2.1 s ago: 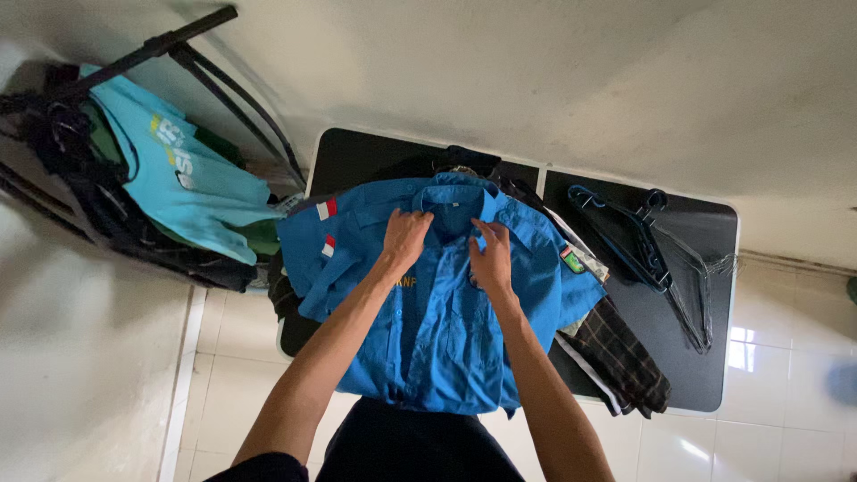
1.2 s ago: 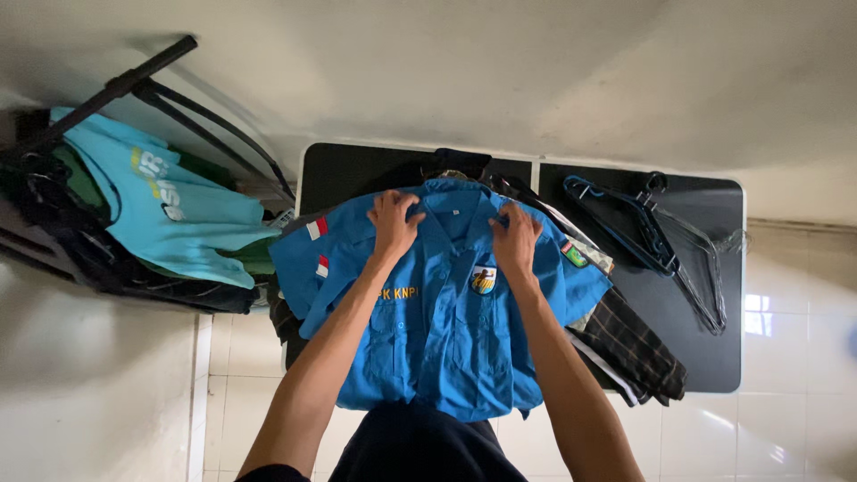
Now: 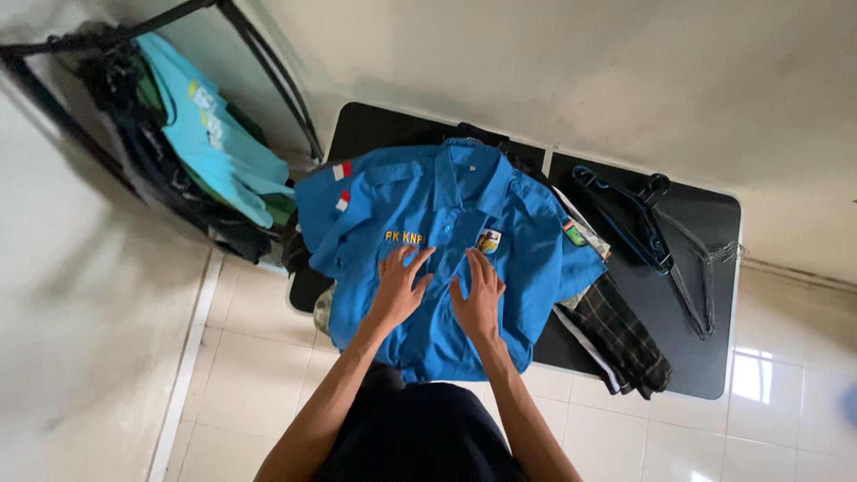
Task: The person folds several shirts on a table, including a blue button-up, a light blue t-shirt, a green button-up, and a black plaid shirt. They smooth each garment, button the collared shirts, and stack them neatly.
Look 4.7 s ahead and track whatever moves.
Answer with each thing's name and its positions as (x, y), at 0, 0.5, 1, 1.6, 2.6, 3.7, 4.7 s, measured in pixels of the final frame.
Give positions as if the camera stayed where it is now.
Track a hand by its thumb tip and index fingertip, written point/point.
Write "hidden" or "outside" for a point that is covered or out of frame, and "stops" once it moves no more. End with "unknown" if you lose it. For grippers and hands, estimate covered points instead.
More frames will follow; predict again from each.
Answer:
light blue printed t-shirt: (214, 134) (214, 134) (214, 134) (214, 134) (214, 134) (225, 158) (217, 170)
left hand: (430, 277)/(431, 247) (395, 318)/(391, 291) (274, 341)/(267, 315) (134, 348)/(123, 322) (105, 271)/(99, 252) (72, 149)/(87, 136) (149, 132)/(166, 127)
right hand: (455, 280)/(469, 251) (427, 321)/(440, 287) (330, 322)/(334, 284) (220, 334)/(211, 296) (192, 256)/(178, 223) (181, 146)/(188, 138) (171, 171)/(185, 172)

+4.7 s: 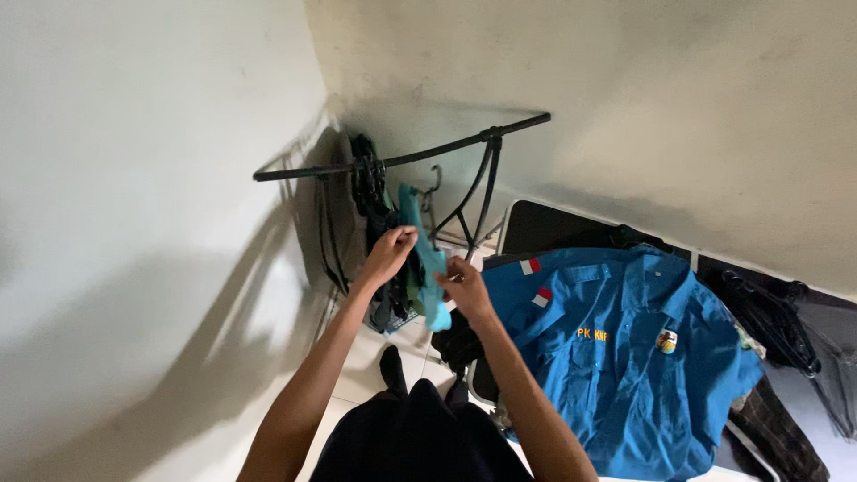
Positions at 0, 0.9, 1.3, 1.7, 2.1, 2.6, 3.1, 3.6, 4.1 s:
light blue printed t-shirt: (427, 261) (411, 292) (403, 329) (364, 368) (350, 400) outside outside outside outside
black plastic hanger: (431, 225) (414, 257) (419, 290) (387, 325) (362, 359) (425, 423) outside outside outside
left hand: (415, 236)/(414, 227) (391, 261)/(395, 271) (384, 297)/(384, 304) (357, 325)/(359, 329) (296, 358)/(298, 340) (356, 406)/(357, 399) (485, 460)/(484, 452) outside (614, 461)/(614, 451)
right hand: (435, 275)/(440, 275) (475, 311)/(472, 301) (457, 311)/(457, 288) (418, 330)/(417, 321) (406, 373)/(408, 365) (463, 449)/(467, 437) outside outside outside

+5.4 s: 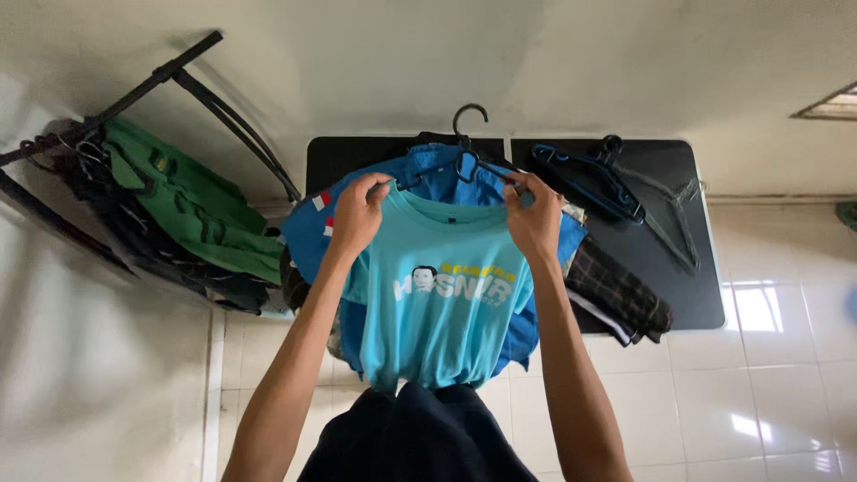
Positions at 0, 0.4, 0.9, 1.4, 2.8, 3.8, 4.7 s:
light blue printed t-shirt: (439, 288) (444, 265) (438, 272) (431, 275) (440, 263) (421, 264) (421, 264)
black plastic hanger: (463, 170) (463, 145) (440, 186) (458, 195) (500, 153) (509, 291) (530, 314)
left hand: (387, 186)/(388, 181) (383, 169)/(381, 162) (389, 199)/(386, 199) (374, 193)/(372, 196) (404, 219)/(401, 203) (451, 283)/(477, 248) (481, 326)/(492, 276)
right hand: (508, 190)/(509, 178) (504, 163)/(506, 152) (448, 191)/(465, 174) (477, 188)/(480, 195) (528, 172)/(518, 167) (534, 272)/(531, 269) (522, 353)/(567, 302)

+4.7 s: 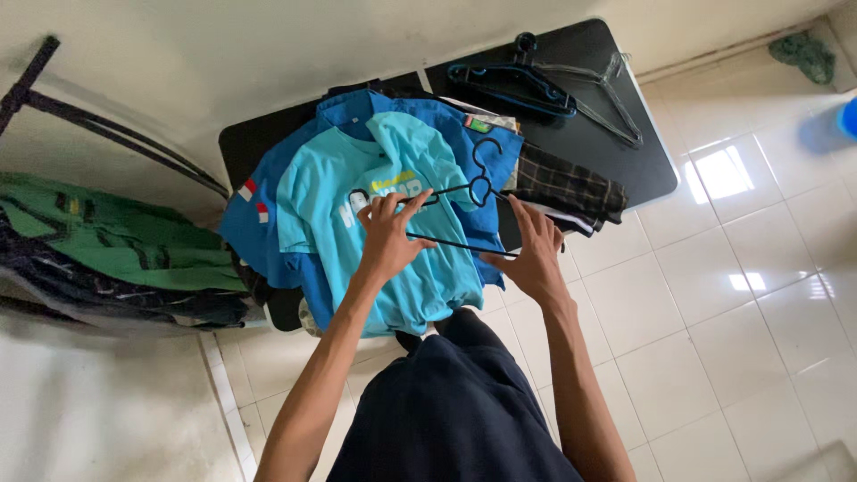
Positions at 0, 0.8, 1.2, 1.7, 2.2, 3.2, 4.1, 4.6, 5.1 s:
light blue printed t-shirt: (375, 221) (375, 221) (375, 221) (375, 221) (375, 221) (375, 221) (396, 187) (396, 178) (385, 175)
black plastic hanger: (471, 217) (509, 145) (520, 103) (511, 70) (512, 73) (535, 52) stops
left hand: (436, 248)/(431, 193) (480, 166)/(482, 113) (491, 123)/(491, 75) (488, 94)/(484, 50) (485, 94)/(479, 54) (419, 91)/(421, 63) (325, 112)/(318, 110) (298, 88)/(296, 84) (292, 145)/(283, 129)
right hand: (483, 262)/(512, 198) (524, 175)/(556, 125) (532, 134)/(556, 85) (527, 104)/(550, 62) (525, 100)/(545, 59) (484, 110)/(484, 83) (428, 96)/(426, 86) (442, 54)/(442, 48) (397, 101)/(394, 80)

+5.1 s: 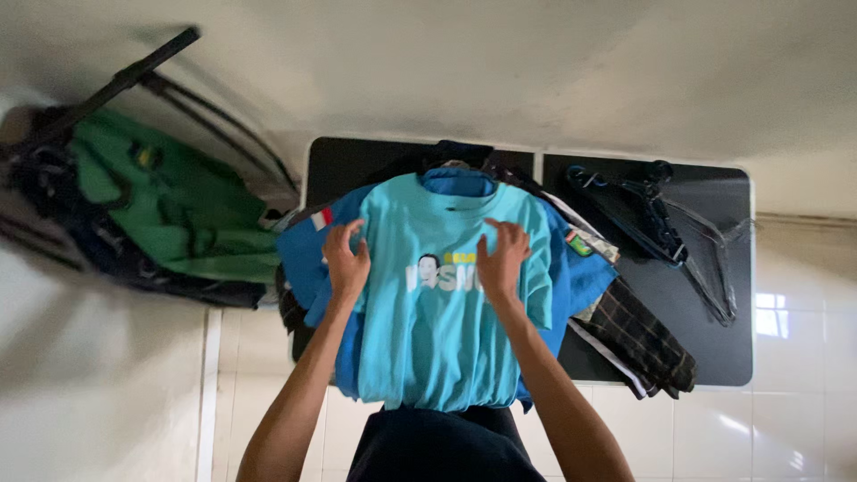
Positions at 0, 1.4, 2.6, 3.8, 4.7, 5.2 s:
light blue printed t-shirt: (445, 288) (445, 288) (445, 288) (445, 288) (460, 304) (443, 295)
left hand: (365, 238)/(362, 222) (313, 263)/(306, 248) (558, 300)/(573, 288) (599, 282)/(605, 279) (536, 291)/(547, 280) (520, 302)/(524, 281)
right hand: (482, 239)/(488, 220) (412, 285)/(412, 253) (565, 318)/(573, 299) (628, 312)/(639, 300) (579, 309)/(590, 306) (573, 306)/(592, 294)

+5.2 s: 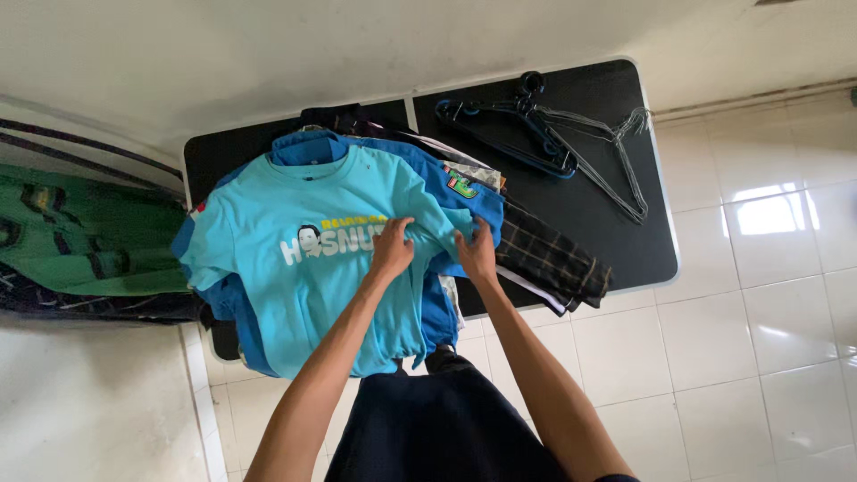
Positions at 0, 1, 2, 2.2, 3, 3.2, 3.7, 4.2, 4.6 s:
left hand: (411, 242)/(410, 220) (393, 236)/(391, 215) (222, 275)/(208, 265) (219, 266)/(211, 260) (196, 278)/(194, 266) (215, 280)/(211, 261) (244, 282)/(245, 268) (242, 321)/(234, 305) (173, 381)/(165, 363)
right hand: (458, 233)/(477, 218) (458, 239)/(469, 212) (263, 263)/(249, 248) (245, 265)/(236, 244) (249, 276)/(239, 253) (257, 287)/(242, 267) (315, 283)/(307, 266) (297, 317)/(292, 279) (251, 344)/(239, 312)

